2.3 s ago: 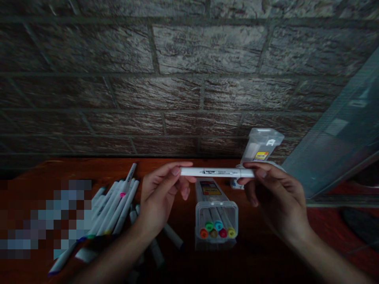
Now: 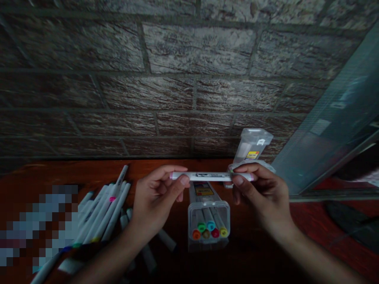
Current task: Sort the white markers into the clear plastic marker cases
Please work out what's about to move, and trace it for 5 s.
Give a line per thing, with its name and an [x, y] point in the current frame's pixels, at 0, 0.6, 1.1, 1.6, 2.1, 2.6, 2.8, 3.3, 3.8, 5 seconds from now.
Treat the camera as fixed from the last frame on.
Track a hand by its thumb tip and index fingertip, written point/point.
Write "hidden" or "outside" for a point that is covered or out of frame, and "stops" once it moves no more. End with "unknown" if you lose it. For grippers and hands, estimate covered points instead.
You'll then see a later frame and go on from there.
left hand: [189, 176]/[188, 172] [177, 169]/[184, 165] [173, 168]/[184, 163] [176, 170]/[185, 163] [192, 181]/[190, 176] [191, 182]/[191, 174] [191, 182]/[191, 175] [184, 177]/[188, 170] [177, 171]/[185, 166] [182, 173]/[187, 165]
right hand: [233, 176]/[235, 175] [244, 170]/[235, 165] [251, 167]/[237, 163] [248, 167]/[238, 163] [229, 181]/[237, 177] [229, 183]/[231, 177] [227, 183]/[231, 179] [235, 176]/[232, 172] [243, 170]/[233, 166] [236, 173]/[232, 167]

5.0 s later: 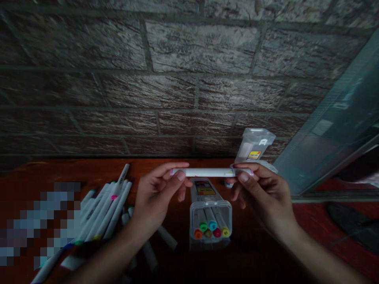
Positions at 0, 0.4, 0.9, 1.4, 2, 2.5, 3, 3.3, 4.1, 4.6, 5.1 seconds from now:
left hand: [185, 172]/[189, 165] [193, 178]/[192, 171] [194, 180]/[192, 174] [188, 176]/[190, 170] [181, 170]/[187, 163] [176, 168]/[186, 161] [175, 168]/[186, 161] [175, 166]/[185, 159] [194, 179]/[191, 172] stops
right hand: [238, 173]/[234, 167] [232, 179]/[236, 173] [229, 181]/[236, 176] [233, 176]/[234, 175] [244, 172]/[234, 168] [249, 168]/[237, 164] [252, 167]/[237, 163] [251, 166]/[237, 162] [229, 180]/[236, 174] [230, 182]/[236, 179] [233, 177]/[235, 177]

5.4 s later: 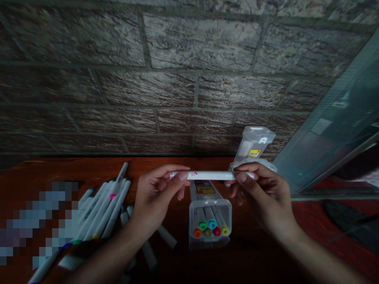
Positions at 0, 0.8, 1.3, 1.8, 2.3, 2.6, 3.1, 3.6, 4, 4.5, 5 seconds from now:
left hand: [187, 174]/[190, 169] [176, 165]/[185, 161] [174, 165]/[186, 161] [174, 166]/[184, 162] [176, 167]/[185, 164] [184, 171]/[189, 166] [195, 180]/[193, 175] [190, 176]/[192, 171] [184, 171]/[187, 166] [176, 168]/[185, 160] [173, 167]/[184, 161]
right hand: [237, 174]/[236, 173] [248, 167]/[237, 164] [250, 166]/[237, 163] [251, 166]/[237, 166] [248, 168]/[237, 165] [241, 172]/[235, 166] [228, 181]/[236, 175] [232, 175]/[234, 173] [238, 172]/[234, 169] [244, 168]/[235, 166] [248, 167]/[237, 164]

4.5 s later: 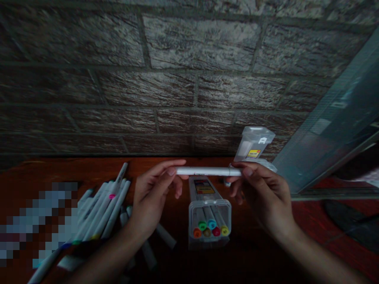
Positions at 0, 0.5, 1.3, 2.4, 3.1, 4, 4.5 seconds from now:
left hand: [176, 168]/[185, 160] [173, 167]/[183, 161] [173, 166]/[184, 160] [183, 168]/[185, 161] [195, 180]/[189, 174] [188, 174]/[189, 171] [182, 168]/[187, 166]
right hand: [244, 168]/[234, 166] [248, 166]/[236, 164] [248, 165]/[236, 165] [237, 171]/[234, 167] [226, 181]/[235, 176] [231, 176]/[236, 177] [237, 171]/[235, 171]

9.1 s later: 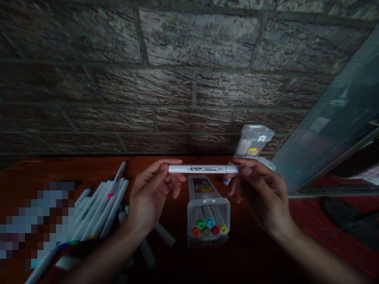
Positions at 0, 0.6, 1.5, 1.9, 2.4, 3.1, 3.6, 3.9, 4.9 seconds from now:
white marker with pink ends: [205, 169] [206, 169] [205, 170] [207, 170] [194, 156] [173, 141] [174, 138] [173, 142] [174, 142]
left hand: [172, 164]/[181, 162] [171, 166]/[181, 161] [185, 173]/[184, 163] [190, 175]/[187, 169] [179, 150]/[179, 140] [165, 128]/[170, 122] [169, 135]/[173, 125] [170, 135]/[171, 127] [167, 131]/[172, 122]
right hand: [243, 167]/[235, 162] [237, 168]/[233, 163] [231, 171]/[229, 163] [224, 176]/[229, 167] [206, 170]/[205, 165] [177, 166]/[180, 165] [176, 167]/[180, 164] [176, 169]/[179, 166] [179, 175]/[180, 170]

